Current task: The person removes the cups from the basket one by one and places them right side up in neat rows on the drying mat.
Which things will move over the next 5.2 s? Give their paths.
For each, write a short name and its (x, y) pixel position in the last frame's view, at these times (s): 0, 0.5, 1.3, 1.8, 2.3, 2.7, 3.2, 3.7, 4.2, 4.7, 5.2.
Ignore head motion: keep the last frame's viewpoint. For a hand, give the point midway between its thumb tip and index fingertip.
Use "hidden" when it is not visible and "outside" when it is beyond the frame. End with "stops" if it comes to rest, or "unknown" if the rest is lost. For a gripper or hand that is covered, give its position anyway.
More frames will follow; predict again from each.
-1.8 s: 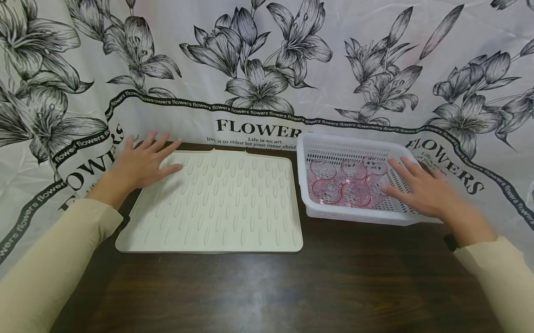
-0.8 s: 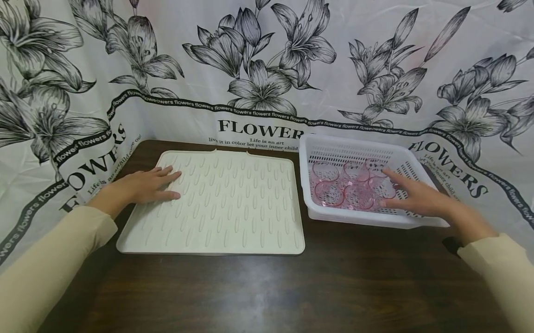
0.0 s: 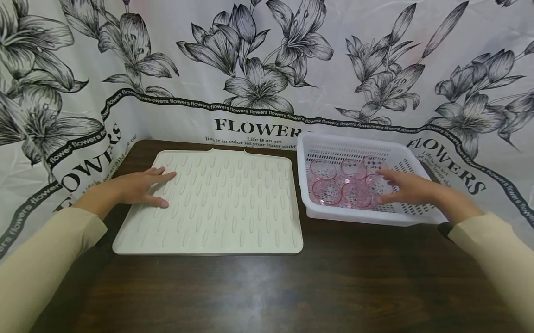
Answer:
clear pink cup: (377, 188) (377, 187) (380, 185) (376, 167) (362, 154) (342, 148) (306, 142) (282, 154) (274, 163) (271, 168) (271, 169)
right hand: (371, 186) (370, 184) (380, 179) (377, 161) (362, 147) (339, 140) (304, 134) (277, 147) (269, 157) (265, 165) (264, 163)

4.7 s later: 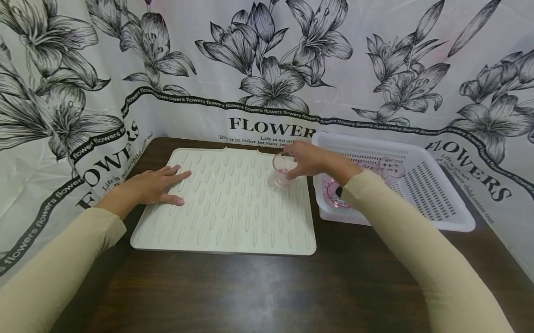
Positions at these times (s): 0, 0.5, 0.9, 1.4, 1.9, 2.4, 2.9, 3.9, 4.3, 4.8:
clear pink cup: (391, 169) (391, 169) (391, 169) (391, 169) (391, 169) (391, 169) (392, 172) (395, 160) (390, 153) (367, 147)
right hand: (279, 166) (278, 163) (282, 158) (328, 140) (380, 154) (388, 160) (388, 167) (393, 153) (388, 146) (367, 139)

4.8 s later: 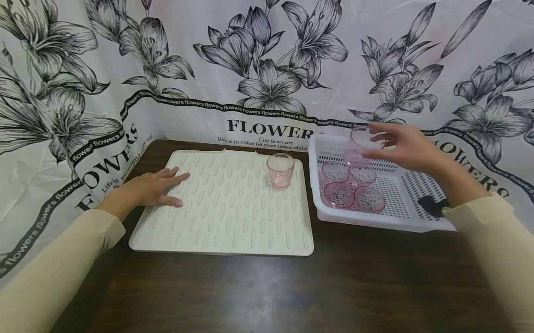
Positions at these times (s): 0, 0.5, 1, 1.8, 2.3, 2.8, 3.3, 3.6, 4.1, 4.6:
clear pink cup: (361, 147) (335, 150) (305, 173) (280, 201) stops
right hand: (362, 139) (333, 145) (299, 169) (273, 197) (269, 202) (292, 185) (347, 185) (364, 191) (367, 197) (361, 197)

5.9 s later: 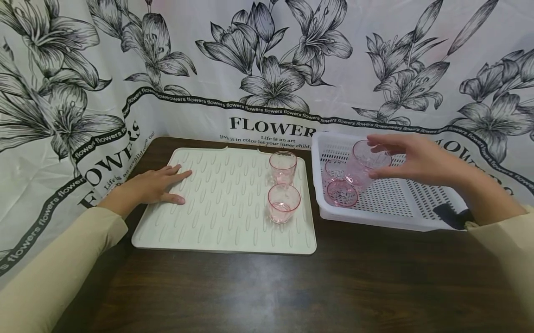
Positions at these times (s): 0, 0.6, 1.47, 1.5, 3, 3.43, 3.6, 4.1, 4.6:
clear pink cup: (368, 162) (314, 155) (254, 183) (252, 184) (233, 202) stops
right hand: (364, 157) (309, 150) (244, 179) (243, 180) (223, 199) (222, 200) (222, 199) (241, 178) (310, 142)

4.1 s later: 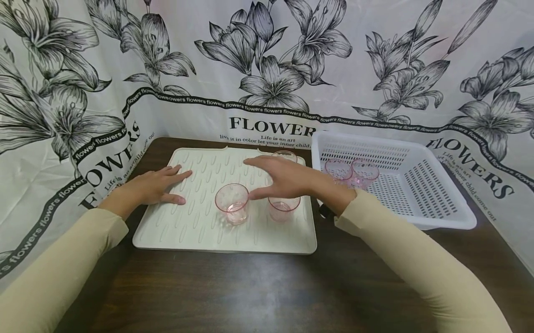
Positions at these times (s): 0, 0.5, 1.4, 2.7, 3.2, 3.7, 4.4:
clear pink cup: (364, 173) (364, 173) (364, 172) (364, 155) (356, 141) (324, 130) (265, 140)
right hand: (241, 178) (310, 141) (357, 169) (360, 149) (351, 134) (318, 122) (258, 133)

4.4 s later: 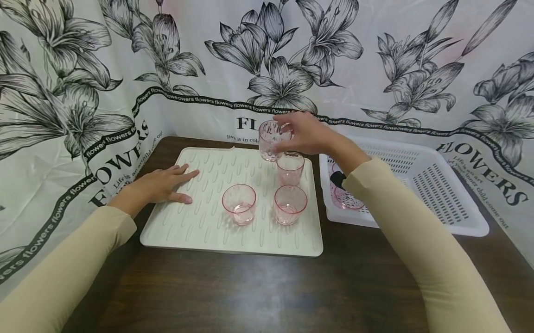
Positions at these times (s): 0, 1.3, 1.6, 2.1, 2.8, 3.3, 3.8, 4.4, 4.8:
clear pink cup: (274, 141) (243, 164) stops
right hand: (266, 134) (235, 160) (235, 160) (235, 160) (234, 157) (239, 149) (295, 130) (347, 166) (355, 186)

